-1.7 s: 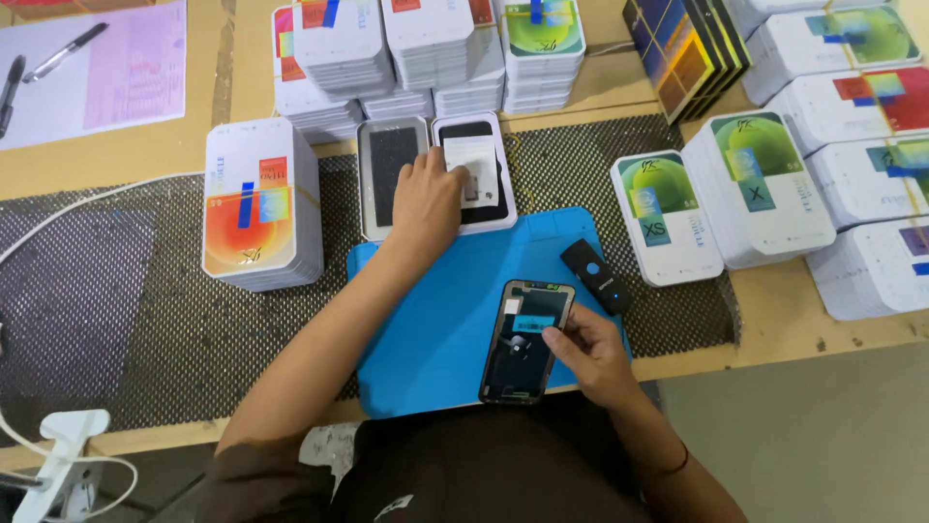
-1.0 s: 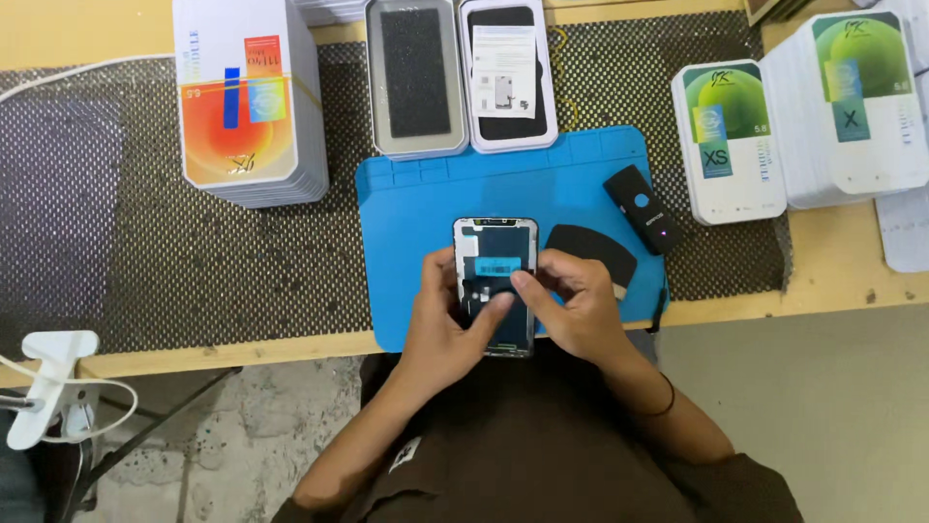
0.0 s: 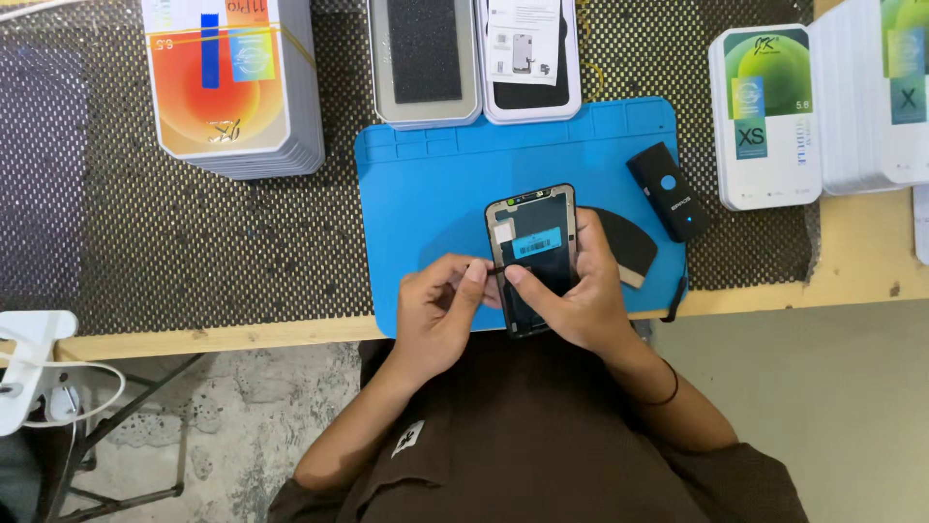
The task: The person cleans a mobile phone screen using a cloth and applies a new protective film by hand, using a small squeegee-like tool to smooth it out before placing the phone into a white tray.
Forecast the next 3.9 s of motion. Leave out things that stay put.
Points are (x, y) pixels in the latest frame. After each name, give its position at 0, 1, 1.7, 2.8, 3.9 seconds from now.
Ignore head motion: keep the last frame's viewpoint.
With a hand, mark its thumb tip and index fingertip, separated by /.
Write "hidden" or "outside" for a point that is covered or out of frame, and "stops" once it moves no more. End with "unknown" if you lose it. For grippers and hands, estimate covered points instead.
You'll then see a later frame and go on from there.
black phone screen assembly: (534, 260) (539, 270) (521, 266) (514, 268) (522, 264)
left hand: (484, 268)/(497, 274) (485, 286)/(508, 286) (494, 276)/(489, 274) (487, 270)/(476, 275) (520, 298)/(501, 275)
right hand: (510, 266)/(539, 217) (531, 278)/(534, 226) (526, 278)/(526, 217) (525, 285)/(519, 219) (532, 277)/(530, 212)

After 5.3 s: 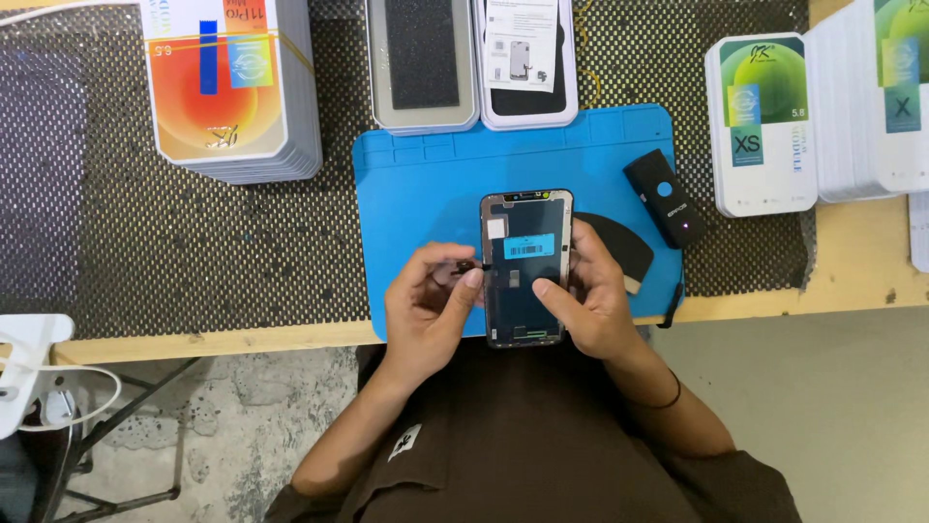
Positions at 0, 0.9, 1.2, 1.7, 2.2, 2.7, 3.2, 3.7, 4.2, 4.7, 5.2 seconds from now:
left hand: (474, 273)/(471, 255) (481, 286)/(491, 289) (474, 288)/(486, 306) (470, 282)/(480, 298) (464, 273)/(488, 268) (494, 276)/(476, 280) (491, 276)/(474, 282) (473, 279)/(466, 273) (490, 286)/(468, 236) (489, 280)/(472, 230) (487, 278)/(470, 224)
right hand: (534, 280)/(536, 215) (511, 275)/(533, 215) (510, 276)/(537, 214) (527, 269)/(537, 204) (521, 271)/(519, 237) (523, 303)/(516, 243) (513, 284)/(530, 223) (522, 277)/(547, 208) (516, 284)/(537, 215) (520, 279)/(530, 202) (529, 282)/(533, 204)

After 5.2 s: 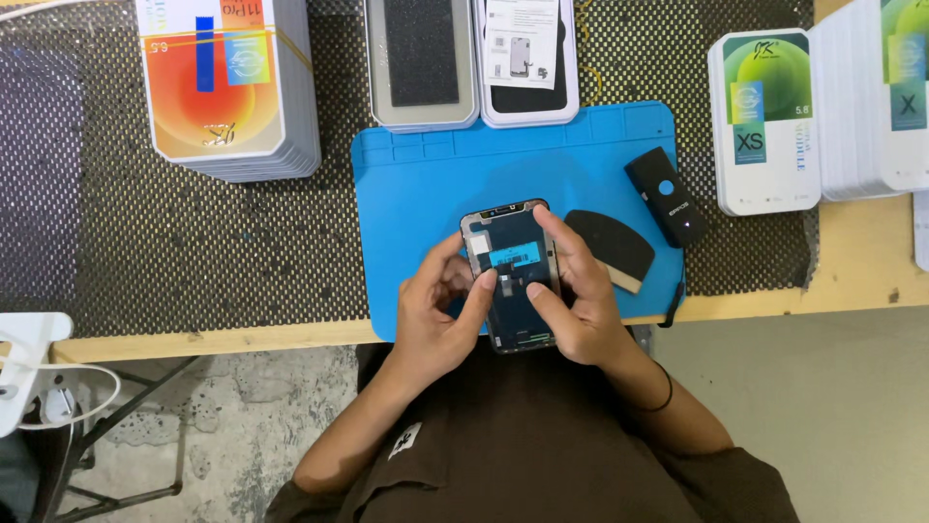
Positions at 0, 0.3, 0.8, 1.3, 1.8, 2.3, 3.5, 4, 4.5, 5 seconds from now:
black phone screen assembly: (512, 276) (508, 277) (512, 274) (527, 271) (527, 272) (532, 271) (516, 279) (501, 313) (488, 286) (511, 251)
clear protective film: hidden hidden hidden hidden hidden hidden hidden hidden (488, 286) (510, 258)
left hand: (486, 278)/(469, 223) (539, 318)/(451, 217) (499, 282)/(480, 281) (490, 282)/(486, 281) (482, 281)/(470, 259) (461, 289)/(461, 260) (488, 277)/(457, 212) (474, 284)/(466, 233) (476, 272)/(494, 295) (505, 326)/(495, 255)
right hand: (528, 282)/(533, 203) (528, 288)/(529, 213) (530, 281)/(537, 208) (543, 275)/(569, 197) (507, 279)/(570, 178) (514, 278)/(585, 181) (534, 289)/(564, 194) (556, 284)/(566, 212) (558, 251)/(570, 219) (536, 206)/(541, 212)

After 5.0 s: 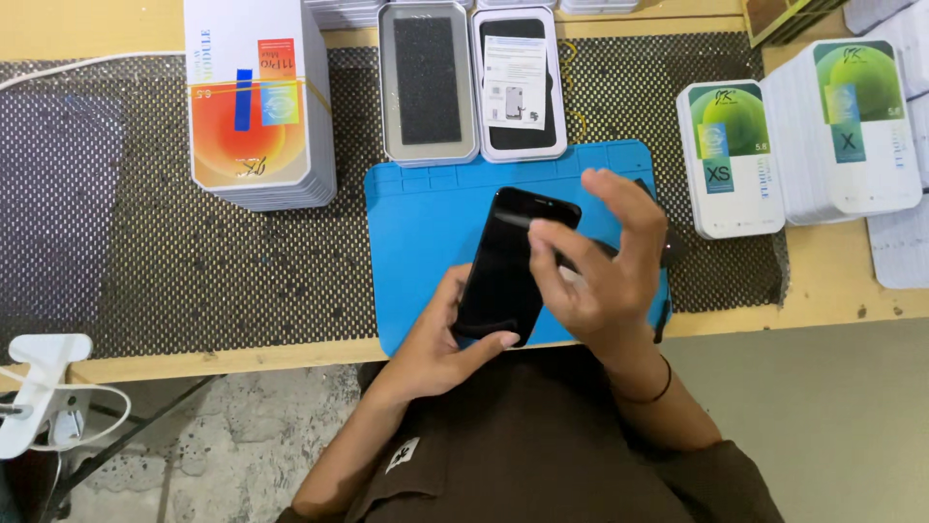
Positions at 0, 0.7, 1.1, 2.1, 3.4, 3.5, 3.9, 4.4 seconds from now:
black phone screen assembly: (512, 267) (481, 246) (484, 247) (488, 249) (485, 245) (482, 244) (476, 240) (474, 235)
clear protective film: (512, 270) (552, 304) (553, 304) (557, 302) (550, 303) (549, 303) (549, 301) (539, 306)
left hand: (508, 336)/(498, 270) (498, 323)/(459, 250) (508, 330)/(470, 249) (495, 325)/(465, 252) (496, 323)/(462, 248) (492, 322)/(458, 248) (503, 322)/(467, 245) (484, 313)/(454, 236)
right hand: (535, 221)/(540, 227) (623, 279)/(626, 275) (614, 277)/(617, 274) (607, 280)/(608, 274) (603, 279)/(604, 273) (604, 278)/(603, 273) (604, 280)/(605, 276) (592, 325)/(603, 322)

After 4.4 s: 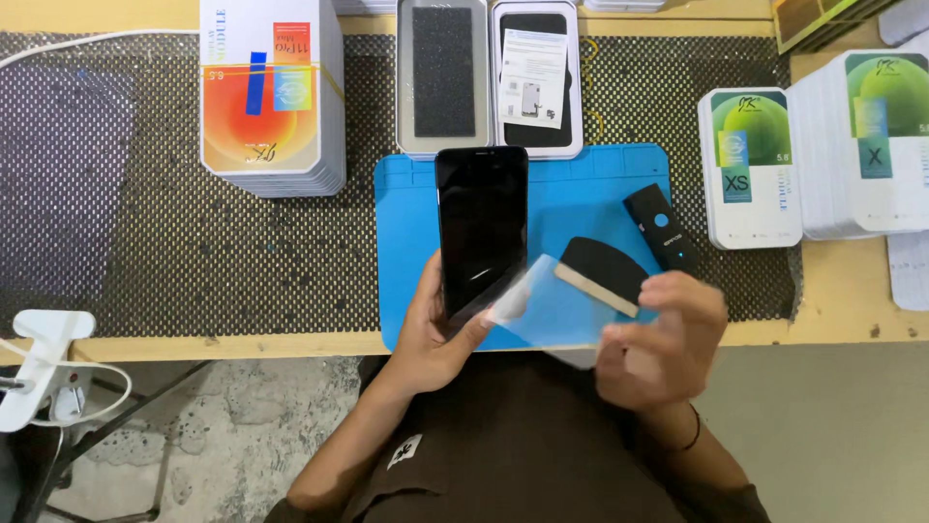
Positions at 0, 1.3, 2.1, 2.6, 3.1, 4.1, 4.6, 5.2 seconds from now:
black phone screen assembly: (483, 234) (486, 231) (494, 238) (505, 237) (486, 234) (500, 264) (499, 261) (478, 305)
clear protective film: (546, 309) (496, 264) (499, 227) (503, 332) (501, 293) (501, 264) (501, 262) (479, 306)
left hand: (489, 313)/(462, 234) (495, 309)/(475, 236) (499, 318)/(485, 245) (493, 313)/(475, 229) (471, 318)/(457, 237) (460, 296)/(462, 265) (460, 291)/(456, 255) (390, 248)/(501, 241)
right hand: (599, 332)/(610, 329) (513, 218)/(509, 226) (531, 117)/(528, 117) (550, 290)/(549, 242) (557, 287)/(530, 268) (539, 318)/(528, 289) (537, 313)/(537, 279) (539, 355)/(530, 321)

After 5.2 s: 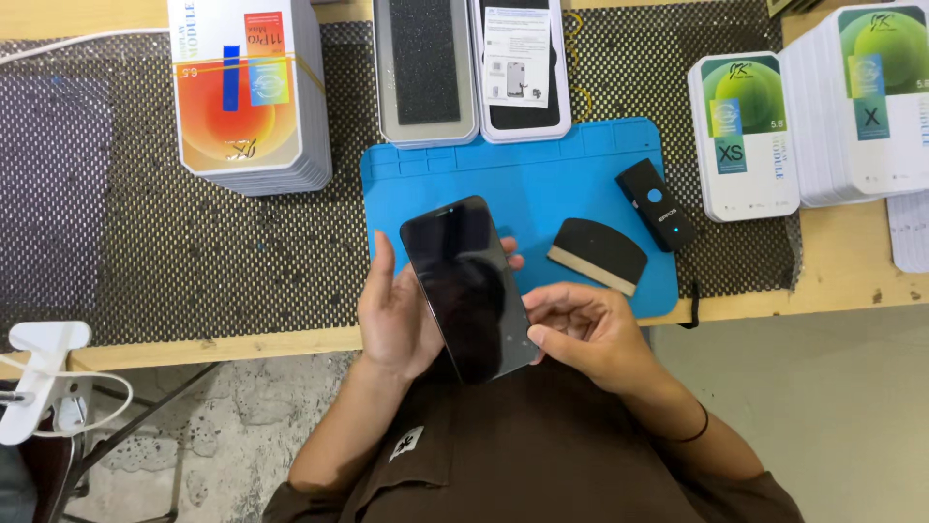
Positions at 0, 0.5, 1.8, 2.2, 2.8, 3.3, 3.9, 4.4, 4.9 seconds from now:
black phone screen assembly: (469, 289) (479, 262) stops
clear protective film: (469, 289) (479, 262) (478, 256) (475, 253) (475, 251) (470, 251) stops
black squeegee with beige felt edge: (598, 256) (598, 256) (558, 307) (508, 324) (499, 331) (490, 320) (455, 194) (475, 305) (477, 309)
left hand: (373, 235)/(486, 222) (466, 247)/(437, 183) (460, 189)/(449, 190) (463, 192)/(458, 185) (468, 184)/(459, 183) (470, 178)/(460, 175) (403, 256)/(414, 243) (425, 264)/(439, 234) (426, 263)/(446, 235)
right hand: (533, 335)/(523, 302) (531, 318)/(523, 287) (579, 321)/(568, 314) (518, 349)/(500, 339) (504, 348)/(489, 342) (490, 335)/(482, 328) (466, 183)/(461, 187) (491, 287)/(460, 296) (486, 289)/(455, 311)

